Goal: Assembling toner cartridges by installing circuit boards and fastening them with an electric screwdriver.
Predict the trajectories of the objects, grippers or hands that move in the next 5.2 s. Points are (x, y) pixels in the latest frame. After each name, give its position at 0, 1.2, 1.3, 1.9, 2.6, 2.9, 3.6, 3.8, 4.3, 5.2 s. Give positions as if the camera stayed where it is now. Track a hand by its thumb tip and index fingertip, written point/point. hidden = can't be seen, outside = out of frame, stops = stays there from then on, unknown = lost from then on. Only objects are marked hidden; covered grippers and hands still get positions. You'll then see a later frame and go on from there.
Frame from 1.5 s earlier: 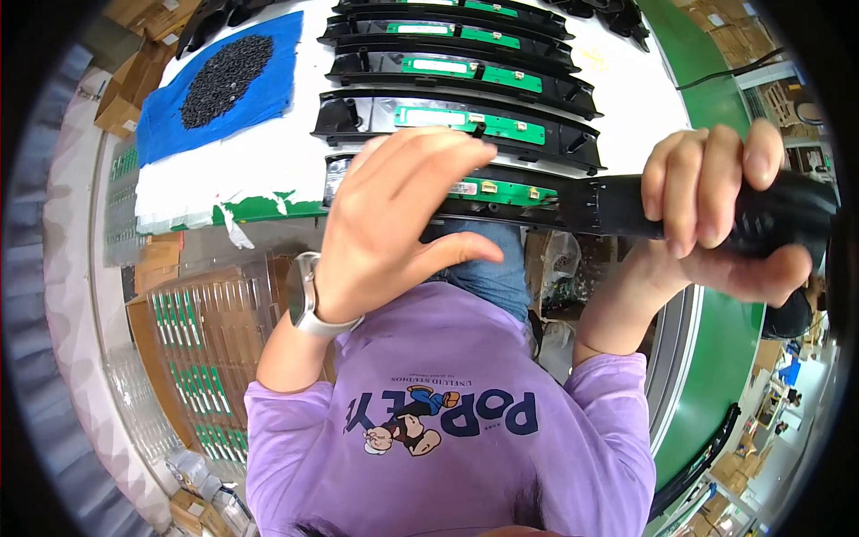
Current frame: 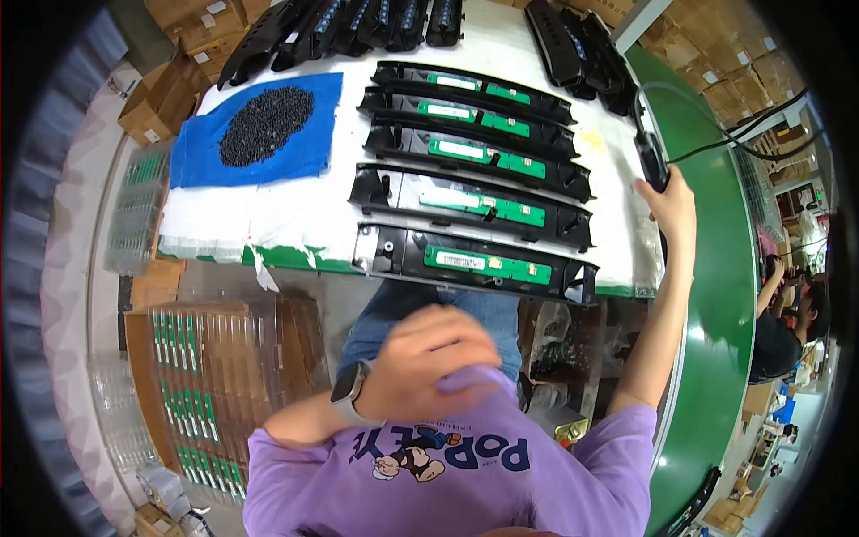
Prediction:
black electric screwdriver: (654, 164) (657, 207) stops
bunch of black housings with circuit boards: (476, 158) (502, 209) (504, 210) (669, 294) (724, 369) (723, 360) (721, 378) stops
black plastic housing: hidden hidden hidden hidden hidden hidden (439, 6) (443, 2) (485, 31) (545, 124)
black plastic housing: hidden hidden hidden hidden hidden hidden (408, 13) (408, 13) (455, 37) (519, 155)
black plastic housing: hidden hidden hidden hidden hidden hidden (382, 13) (382, 13) (382, 13) (404, 10)
left hand: (480, 382)/(496, 341) (446, 221)/(465, 218) (444, 221)/(463, 217) (612, 272)/(599, 255) (724, 335)/(723, 319) (690, 346)/(687, 347) outside/(545, 497) (359, 117)/(374, 94) (333, 102)/(337, 97) (397, 33)/(367, 26)
right hand: (641, 181)/(666, 170) (501, 180)/(474, 173) (503, 172)/(473, 170) (650, 327)/(638, 249) (722, 375)/(723, 377) (731, 371)/(739, 371) (487, 98)/(485, 81) (429, 25)/(440, 18) (478, 39)/(492, 39) (566, 172)/(570, 160)

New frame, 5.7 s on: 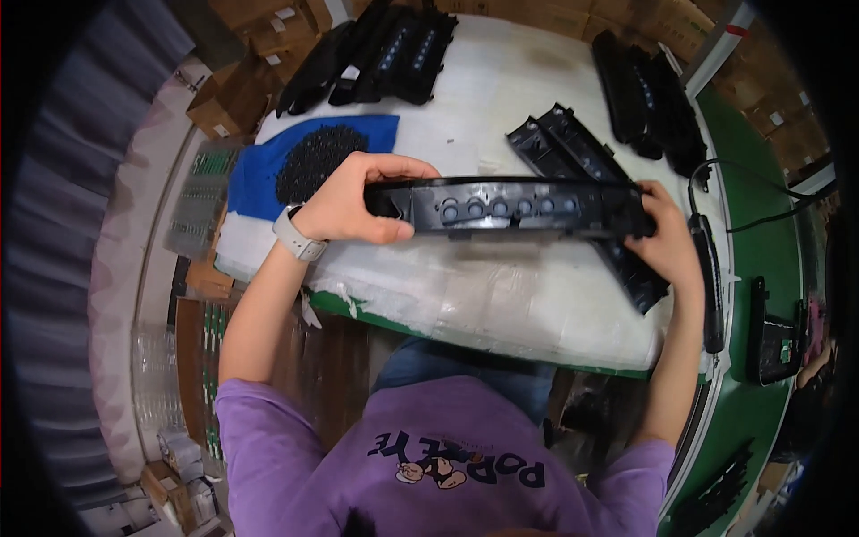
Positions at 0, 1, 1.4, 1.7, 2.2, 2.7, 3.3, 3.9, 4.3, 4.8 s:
black plastic housing: (597, 164) (517, 176) (512, 187) (521, 190) (550, 200) stops
black plastic housing: (557, 164) (522, 225) (514, 232) (522, 232) (560, 240) stops
black plastic housing: (507, 208) (525, 305) stops
black plastic housing: hidden hidden hidden hidden hidden hidden (363, 21) (405, 3) (548, 161) (549, 165)
left hand: (408, 232)/(434, 180) (454, 254)/(467, 230) (459, 308)/(477, 234) (487, 241)/(490, 172) (402, 65)/(393, 59) (419, 58)/(428, 44) (358, 31)/(338, 28) (356, 48)/(344, 37) (445, 159)/(457, 132) (460, 81)/(446, 64)
right hand: (632, 235)/(633, 212) (590, 210)/(569, 192) (579, 222)/(552, 202) (589, 229)/(569, 211) (583, 239)/(570, 219) (584, 244)/(571, 225) (577, 243)/(565, 226) (585, 245)/(573, 228) (587, 266)/(573, 244) (587, 248)/(589, 211)

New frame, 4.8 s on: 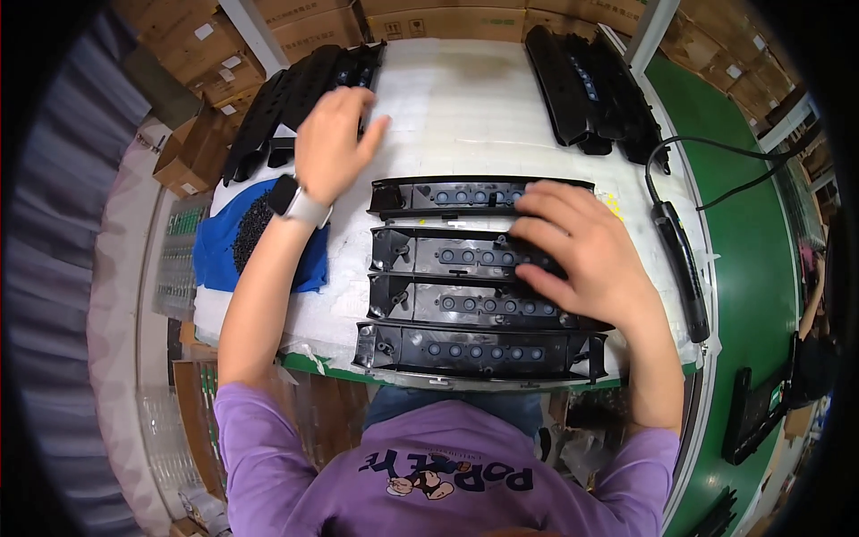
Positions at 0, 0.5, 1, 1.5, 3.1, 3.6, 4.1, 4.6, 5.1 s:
black plastic housing: (319, 91) (354, 73) (475, 147) (498, 170) (489, 163) stops
left hand: (384, 121)/(368, 106) (346, 105)/(335, 100) (419, 168)/(425, 149) (450, 177)/(452, 168) (249, 391)/(237, 390) (240, 376)/(236, 384) (230, 354)/(225, 364) (225, 355)/(221, 366) (217, 357)/(214, 368)
right hand: (535, 275)/(530, 238) (547, 246)/(538, 215) (560, 250)/(549, 216) (555, 245)/(557, 231) (396, 461)/(352, 436) (376, 456)/(362, 438) (374, 445)/(367, 430) stops

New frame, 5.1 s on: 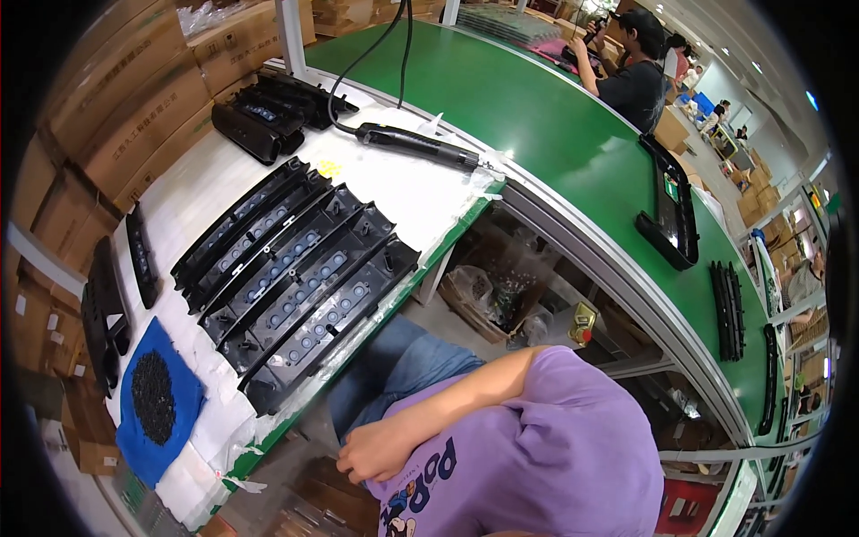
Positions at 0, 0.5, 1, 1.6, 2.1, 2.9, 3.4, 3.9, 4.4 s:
green circuit board: hidden hidden hidden hidden hidden (246, 353) (240, 302) (252, 290) (262, 325)
left hand: outside outside (195, 532)/outside (181, 521)/(190, 525) (171, 518)/(179, 518) (228, 343)/(232, 351) (200, 277)/(205, 290) (218, 260)/(215, 265) (229, 292)/(234, 273)
right hand: (378, 480)/(364, 476) (378, 481)/(365, 474) (377, 481)/(363, 476) (375, 483)/(363, 477) (377, 483)/(366, 476) (293, 387)/(257, 333) (277, 311)/(252, 275) (273, 297)/(274, 277) (279, 314)/(291, 299)

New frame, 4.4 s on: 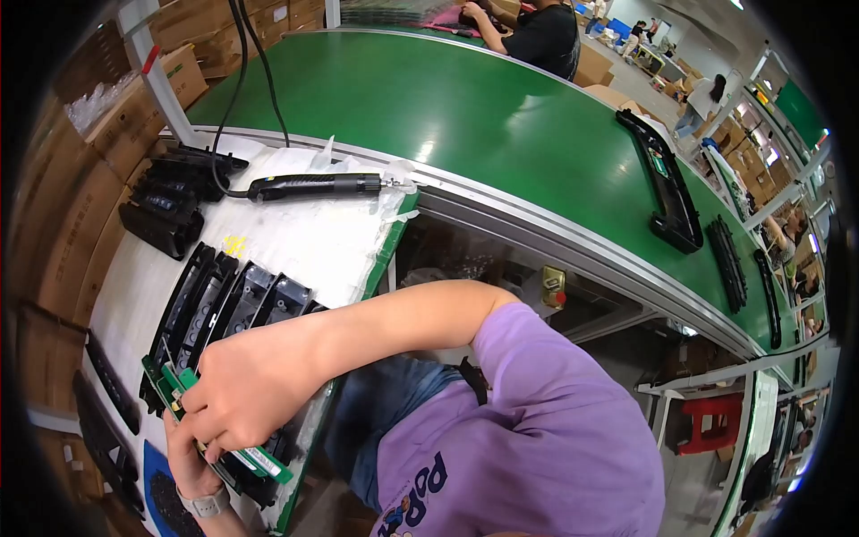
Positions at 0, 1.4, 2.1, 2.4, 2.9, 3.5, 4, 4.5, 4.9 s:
green circuit board: (228, 432) (175, 329) (158, 348) stops
green circuit board: hidden (158, 435) (168, 435) (181, 431) (183, 346) (175, 356) (157, 342) (182, 352) (181, 350)
green circuit board: hidden (121, 415) (128, 408) (143, 407) (150, 425) stops
green circuit board: hidden (163, 458) (175, 461) (188, 456) (179, 450) stops
green circuit board: hidden (128, 442) (141, 433) (147, 429) (161, 458) stops
left hand: (189, 411)/(186, 389) (142, 428)/(152, 420) (152, 426)/(167, 429) (154, 418)/(169, 403) (140, 433)/(146, 397) stops
right hand: (229, 437)/(234, 419) (174, 315)/(173, 309) (182, 419)/(169, 429) (182, 395)/(171, 400) (188, 326)/(187, 321) (179, 338)/(183, 329) (164, 320)/(166, 313) (187, 332)/(184, 326) (187, 331)/(184, 325)

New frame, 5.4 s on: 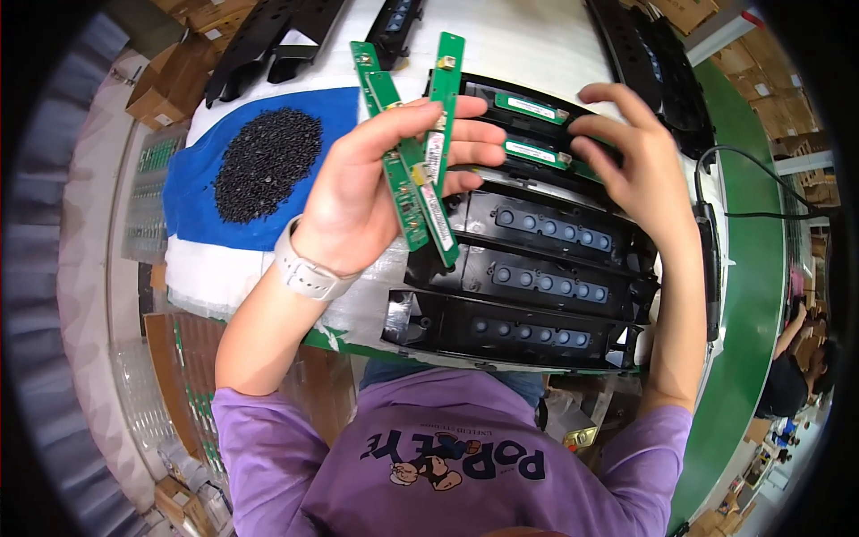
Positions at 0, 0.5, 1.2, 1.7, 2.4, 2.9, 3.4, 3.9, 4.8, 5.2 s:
green circuit board: (440, 121) (457, 159) (600, 234) (552, 232) (570, 316) (525, 332) (525, 336) stops
green circuit board: (416, 172) (445, 175) (420, 164) (461, 227) (423, 169) (430, 173) (441, 171) (459, 172) (553, 226) (549, 222)
green circuit board: (391, 150) (406, 170) (359, 164) (417, 218) (360, 163) (370, 170) (393, 173) (399, 197) (398, 153) (405, 155)
left hand: (425, 100)/(480, 103) (426, 100)/(496, 131) (373, 76)/(475, 97) (447, 119)/(535, 196) (360, 72)/(467, 76) (381, 77)/(472, 83) (419, 82)/(503, 105) (422, 101)/(517, 102) (408, 83)/(477, 116) (388, 78)/(487, 115)
right hand: (586, 144)/(585, 131) (493, 162)/(479, 131) (622, 251)/(629, 233) (557, 186)/(568, 173) (590, 323)/(598, 308) (550, 342)/(558, 328) (554, 340)/(559, 322) (483, 176)/(481, 149) (574, 232)/(581, 234) (579, 226)/(596, 228)

